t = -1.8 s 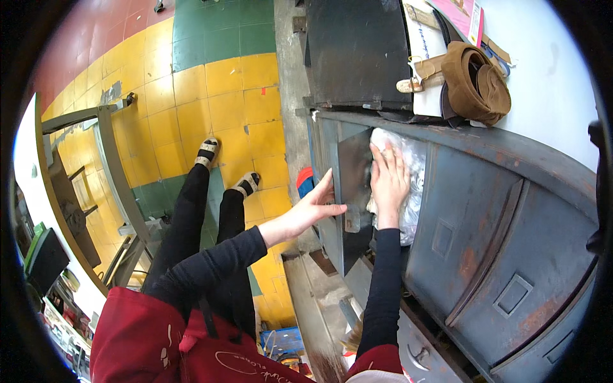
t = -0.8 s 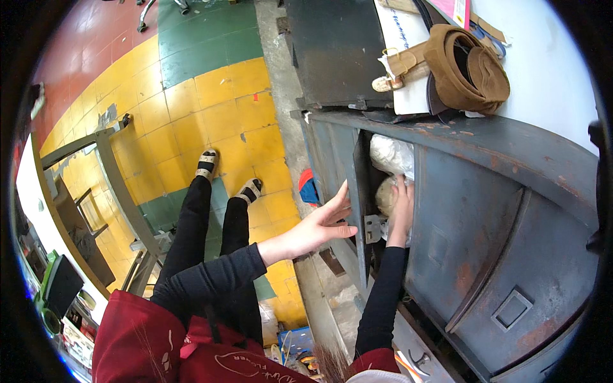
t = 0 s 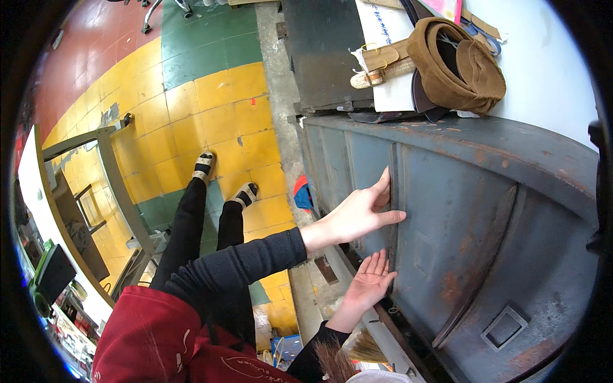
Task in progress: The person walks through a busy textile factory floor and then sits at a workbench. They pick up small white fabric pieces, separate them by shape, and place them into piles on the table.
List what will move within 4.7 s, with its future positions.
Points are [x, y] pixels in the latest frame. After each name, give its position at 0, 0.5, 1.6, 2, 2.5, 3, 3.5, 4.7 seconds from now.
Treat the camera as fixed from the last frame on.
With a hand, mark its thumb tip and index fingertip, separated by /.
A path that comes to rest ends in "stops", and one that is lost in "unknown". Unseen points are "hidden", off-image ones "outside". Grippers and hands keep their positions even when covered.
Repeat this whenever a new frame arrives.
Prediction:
grey metal locker door: [372, 196] [377, 208] hidden hidden hidden hidden hidden hidden
small clear plastic packet: hidden hidden [63, 174] [48, 133] hidden hidden hidden hidden
left hand: [402, 218]/[385, 166] [333, 256]/[341, 228] [64, 167]/[65, 183] [48, 131]/[51, 131] unknown
right hand: [400, 274]/[387, 256] [346, 236]/[330, 223] [49, 182]/[54, 171] [60, 58]/[67, 52] unknown

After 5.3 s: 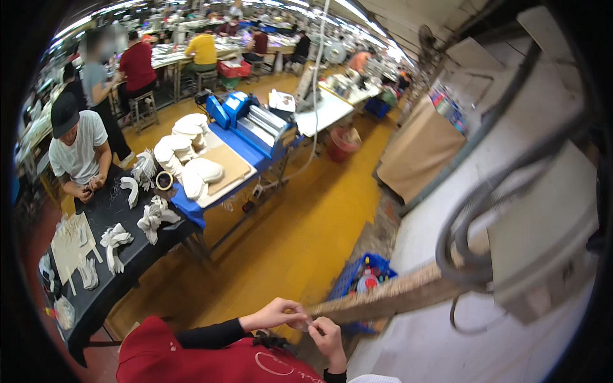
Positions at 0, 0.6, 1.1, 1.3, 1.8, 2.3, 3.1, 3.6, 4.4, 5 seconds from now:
small clear plastic packet: [303, 324] [330, 180] [391, 153] [405, 147] [428, 137] [411, 114] [420, 115] [431, 125] hidden hidden
left hand: [303, 320]/[302, 322] [330, 172]/[327, 177] [375, 156]/[375, 157] [378, 137]/[378, 137] [391, 118]/[391, 120] [393, 113]/[392, 115] [403, 105]/[402, 107] [394, 102]/[394, 104] [399, 103]/[398, 105] [382, 117]/[380, 117]
right hand: [310, 327]/[313, 327] [334, 182]/[335, 184] [365, 164]/[365, 167] [371, 146]/[368, 148] [427, 136]/[428, 139] [413, 114]/[412, 114] [421, 115]/[421, 115] [431, 125]/[433, 126] [433, 122]/[434, 124] [409, 113]/[409, 114]

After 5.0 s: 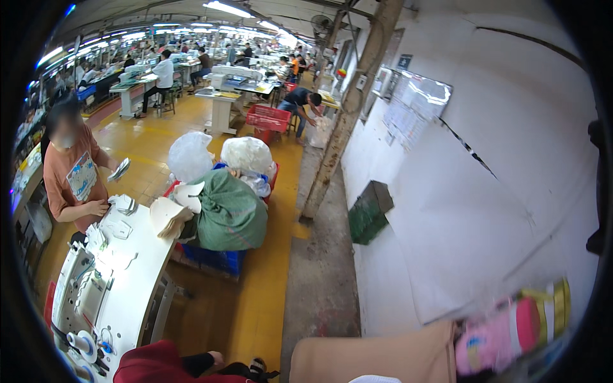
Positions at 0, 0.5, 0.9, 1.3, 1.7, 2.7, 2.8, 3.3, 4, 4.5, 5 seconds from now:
left hand: [227, 366]/[223, 367] [233, 301]/[233, 303] [278, 227]/[276, 230] [294, 208]/[293, 210] [292, 178]/[290, 184] [282, 108]/[280, 99] [276, 109]/[274, 102] [244, 111]/[243, 110] [186, 136]/[187, 137] [151, 112]/[150, 114] [142, 130]/[141, 134]
right hand: [325, 348]/[326, 345] [322, 289]/[321, 291] [321, 263]/[321, 268] [310, 191]/[310, 192] [311, 164]/[311, 167] [267, 138]/[266, 140] [257, 136]/[255, 140] [232, 127]/[232, 130] [203, 117]/[202, 119] [185, 117]/[187, 119] [139, 103]/[138, 104]

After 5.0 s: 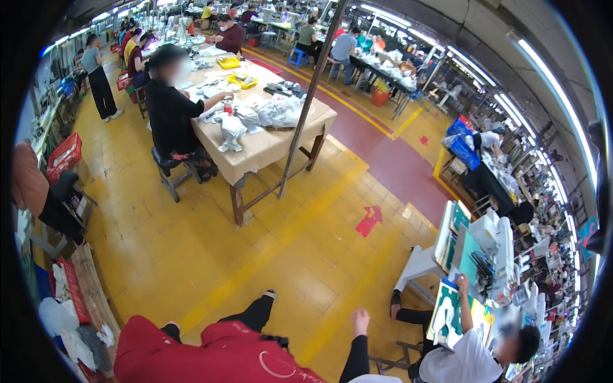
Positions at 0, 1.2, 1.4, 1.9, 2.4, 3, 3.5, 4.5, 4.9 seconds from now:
left hand: [190, 318]/[189, 314] [297, 202]/[294, 205] [321, 171]/[318, 173] [343, 131]/[342, 134] [316, 102]/[316, 104] [302, 94]/[299, 95] [283, 83]/[278, 83] [281, 74]/[278, 74] [272, 91]/[269, 93]
right hand: [355, 311]/[354, 308] [386, 154]/[382, 153] [381, 169]/[378, 170] [380, 132]/[377, 134] [330, 76]/[325, 76] [325, 88]/[326, 90] [262, 68]/[258, 68] [250, 72]/[246, 71] [252, 72]/[246, 69]

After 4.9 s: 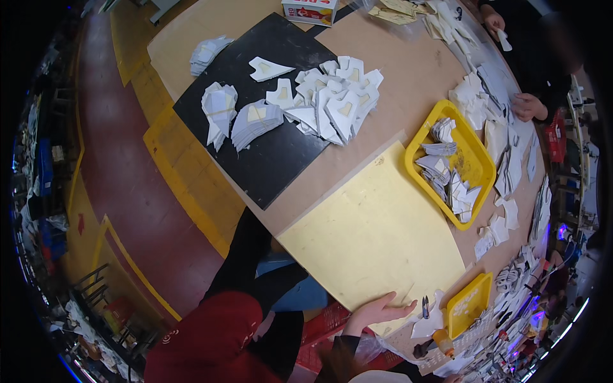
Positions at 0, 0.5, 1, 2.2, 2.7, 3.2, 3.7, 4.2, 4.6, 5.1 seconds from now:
stack of white fabric pieces: hidden hidden hidden [335, 120] [337, 133] [419, 233] [407, 243] [400, 251] [376, 268] [376, 278]
left hand: [308, 281]/[315, 277] [301, 271]/[308, 265] [314, 295]/[322, 290] [349, 109]/[329, 57] [338, 142]/[331, 115] [409, 238]/[436, 222] [398, 249]/[432, 219] [385, 254]/[418, 225] [363, 261]/[398, 243] [358, 276]/[382, 255]
right hand: [396, 295]/[417, 301] [391, 293]/[410, 298] [390, 283]/[406, 282] [384, 284]/[391, 280] [380, 284]/[384, 279] [399, 282]/[422, 280] [401, 241]/[440, 233] [389, 259]/[411, 244] [362, 269]/[394, 258] [366, 281]/[401, 276]

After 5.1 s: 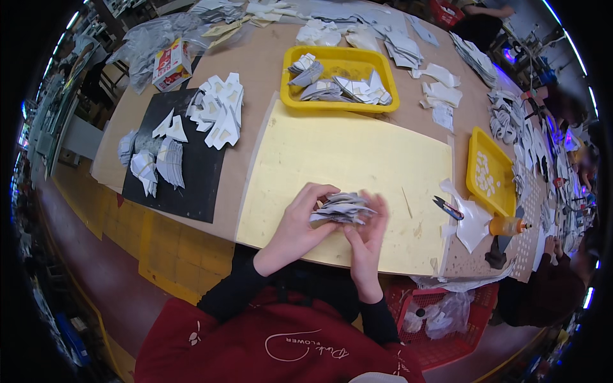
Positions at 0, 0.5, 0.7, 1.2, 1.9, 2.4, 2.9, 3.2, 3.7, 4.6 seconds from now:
stack of white fabric pieces: [343, 208] [343, 205] [341, 197] [340, 191] stops
small bundle of grey-white fabric pieces: hidden hidden hidden [329, 219] [326, 228] [337, 235] [338, 209] [354, 235] [368, 247] [371, 251]
left hand: [337, 228]/[335, 188] [338, 221]/[337, 182] [336, 216]/[328, 175] [321, 224]/[319, 199] [326, 239]/[322, 216] [328, 246]/[332, 224] [324, 229]/[322, 183] [324, 220]/[325, 187] [325, 224]/[326, 212] [334, 211]/[335, 201]
right hand: [349, 226]/[379, 194] [346, 222]/[366, 200] [340, 229]/[355, 218] [340, 229]/[348, 215] [339, 239]/[346, 220] [339, 247]/[352, 221] [344, 220]/[353, 202] [348, 243]/[356, 229] [356, 248]/[368, 234] [366, 253]/[374, 237]

